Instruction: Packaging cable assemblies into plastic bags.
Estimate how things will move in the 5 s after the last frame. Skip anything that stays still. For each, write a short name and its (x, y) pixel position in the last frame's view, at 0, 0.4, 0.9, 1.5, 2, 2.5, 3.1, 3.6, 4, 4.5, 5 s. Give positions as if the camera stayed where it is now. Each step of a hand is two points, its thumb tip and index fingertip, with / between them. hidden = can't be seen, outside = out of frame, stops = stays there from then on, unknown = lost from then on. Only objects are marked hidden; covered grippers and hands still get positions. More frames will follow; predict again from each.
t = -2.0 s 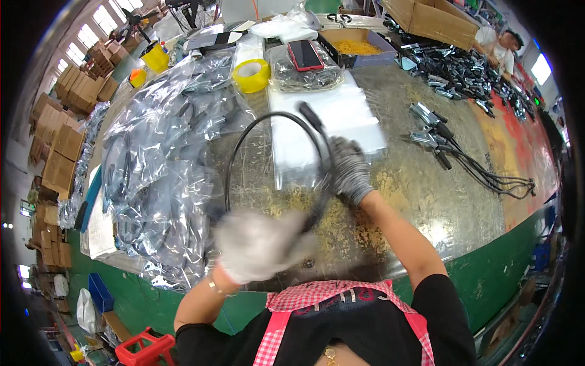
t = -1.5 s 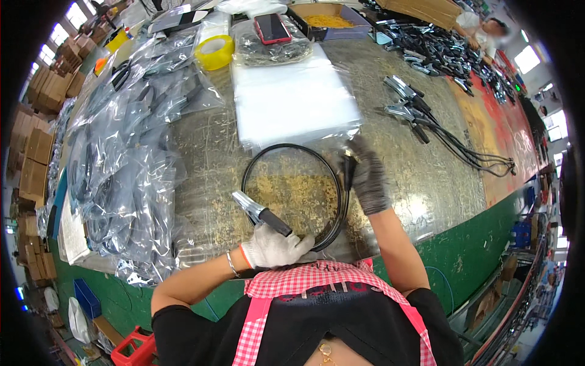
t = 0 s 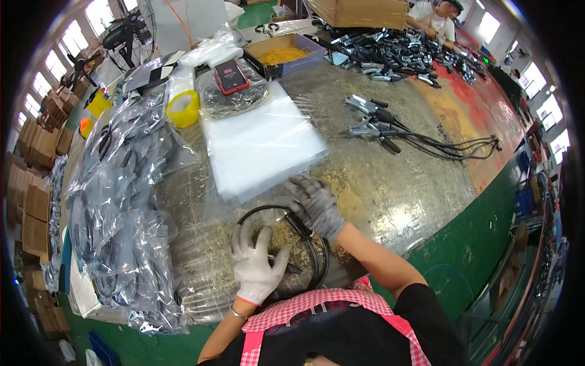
black cable with metal clamp: (285, 245) (297, 243) (301, 243) (292, 250) (292, 250) (300, 248) (292, 217) (32, 200) (69, 221) hidden hidden
clear plastic bag: (267, 151) (277, 151) (296, 159) (281, 149) (260, 182) (285, 217) (293, 211) (54, 177) (77, 217) hidden hidden
left hand: (285, 251)/(267, 229) (295, 251)/(273, 224) (298, 253)/(280, 229) (263, 180)/(258, 171) (240, 212)/(252, 216) (266, 267)/(265, 254) (230, 242)/(238, 246) (20, 172)/(33, 157) (101, 215)/(100, 216) (248, 224)/(245, 204) (244, 225)/(246, 207)
right hand: (291, 205)/(288, 184) (303, 188)/(302, 178) (299, 170)/(302, 166) (287, 198)/(288, 176) (292, 209)/(294, 203) (328, 229)/(323, 228) (386, 199)/(365, 212) (362, 143)/(342, 137) (338, 193)/(335, 194) (380, 167)/(385, 158) (393, 144)/(399, 133)

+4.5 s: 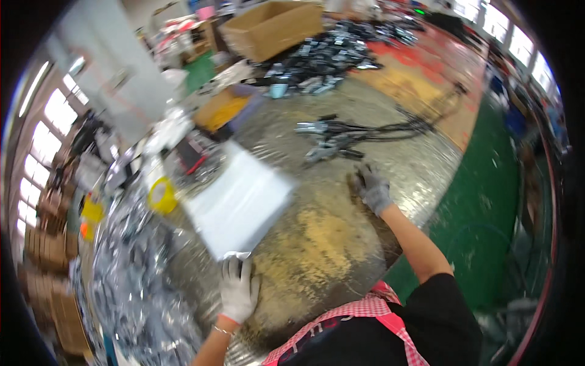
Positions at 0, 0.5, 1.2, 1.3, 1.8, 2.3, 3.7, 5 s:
black cable with metal clamp: hidden (382, 139) (359, 190) (313, 215) (243, 272) (295, 282) (302, 282) (302, 282)
clear plastic bag: hidden hidden hidden hidden hidden (244, 208) (253, 205) (247, 223)
left hand: (251, 278)/(243, 263) (249, 280)/(245, 264) (193, 276)/(204, 263) (164, 297)/(170, 281) (237, 312)/(227, 293) (318, 322)/(304, 321) (270, 255)/(254, 250) (287, 257)/(282, 253)
right hand: (356, 178)/(358, 167) (362, 150)/(364, 136) (358, 201)/(355, 192) (364, 199)/(363, 191) (281, 208)/(282, 214) (292, 236)/(293, 230) (266, 225)/(266, 221) (287, 241)/(290, 232)

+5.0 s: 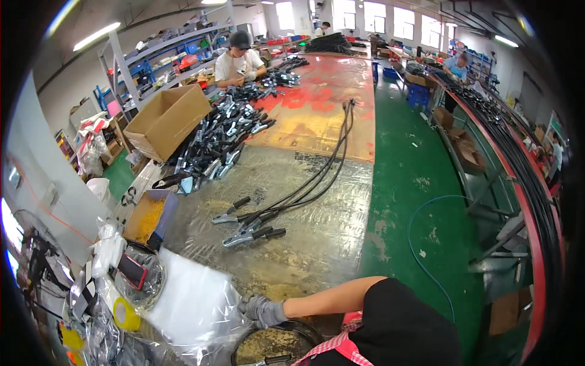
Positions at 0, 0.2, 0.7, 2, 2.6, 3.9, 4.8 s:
black cable with metal clamp: hidden hidden hidden hidden (288, 205) (241, 297) (272, 350)
clear plastic bag: (203, 320) (212, 332) (253, 342) hidden hidden hidden hidden
left hand: (250, 336)/(244, 334) (252, 337)/(248, 334) (259, 357)/(255, 351) unknown
right hand: (247, 320)/(245, 312) (252, 317)/(251, 328) (287, 322)/(284, 329) (272, 297)/(276, 296) (272, 229)/(270, 221) (288, 274)/(283, 274) (247, 317)/(246, 317)

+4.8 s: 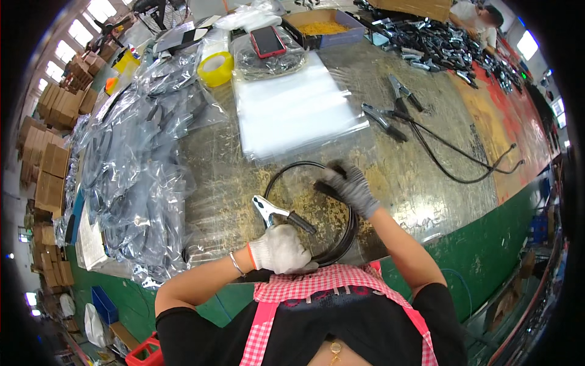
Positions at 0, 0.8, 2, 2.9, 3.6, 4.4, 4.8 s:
black cable with metal clamp: (309, 212) (309, 218) (311, 215) (306, 216) (293, 219) (115, 129) hidden
clear plastic bag: (302, 114) (302, 122) (295, 133) (302, 182) (300, 190) (118, 130) hidden
left hand: (304, 264)/(294, 254) (297, 207)/(288, 188) (241, 166)/(247, 167) (286, 233)/(270, 212) (177, 146)/(184, 121) (199, 150)/(196, 148) (262, 184)/(261, 166)
right hand: (332, 167)/(329, 166) (322, 169)/(321, 157) (343, 154)/(351, 146) (355, 208)/(336, 211) (413, 121)/(391, 134) (412, 154)/(414, 151) (417, 150)/(424, 144)

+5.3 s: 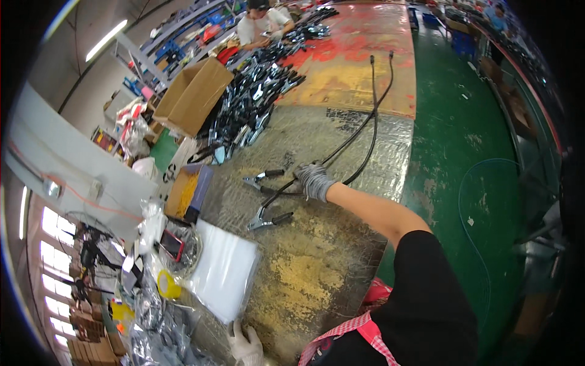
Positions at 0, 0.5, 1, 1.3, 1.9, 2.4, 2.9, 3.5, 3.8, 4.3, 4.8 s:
black cable with metal clamp: (334, 157) (315, 219) (251, 295) (241, 323) (298, 322) (292, 326) stops
clear plastic bag: hidden hidden hidden hidden hidden (214, 290) (220, 291) (217, 289) (219, 291) (219, 292) (227, 294)
left hand: (248, 329)/(235, 320) (215, 343)/(219, 339) (232, 352)/(236, 343) (238, 357)/(230, 344) (327, 350)/(309, 350) (267, 341)/(249, 338) (286, 330)/(269, 318) (249, 301)/(239, 304) (248, 313)/(237, 318) (222, 318)/(223, 327) (233, 330)/(232, 319)
right hand: (305, 195)/(297, 176) (277, 270)/(276, 261) (247, 342)/(242, 330) (248, 268)/(249, 266) (279, 298)/(277, 290) (285, 290)/(280, 285) (276, 292)/(263, 286) (256, 279)/(255, 276) (252, 270)/(253, 268) (259, 291)/(253, 279) (282, 289)/(281, 278)

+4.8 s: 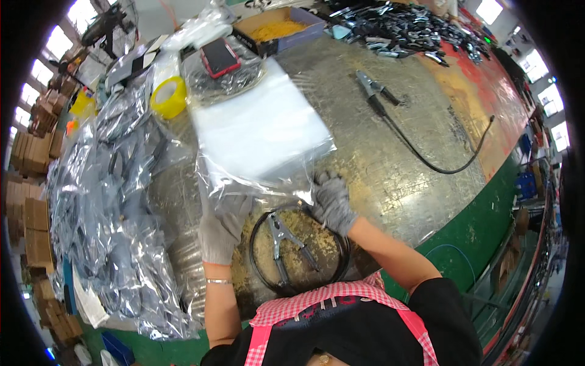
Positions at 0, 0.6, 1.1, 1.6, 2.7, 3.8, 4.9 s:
black cable with metal clamp: (298, 250) (298, 250) (307, 248) (266, 246) (36, 187) hidden hidden
black cable with metal clamp: (420, 158) (420, 158) (420, 158) (420, 158) (419, 153) (319, 212) (296, 243)
clear plastic bag: (261, 160) (298, 215) (322, 234) (248, 316) (39, 179) hidden hidden
left hand: (218, 207)/(221, 191) (258, 199)/(259, 185) (260, 250)/(261, 236) (199, 276)/(200, 251) (37, 200)/(38, 200) (263, 249)/(257, 227) (325, 290)/(301, 288)
right hand: (302, 197)/(307, 184) (326, 206)/(314, 205) (354, 223)/(339, 231) (388, 219)/(377, 226) (395, 148)/(399, 143) (309, 250)/(315, 231) (304, 202)/(306, 191)

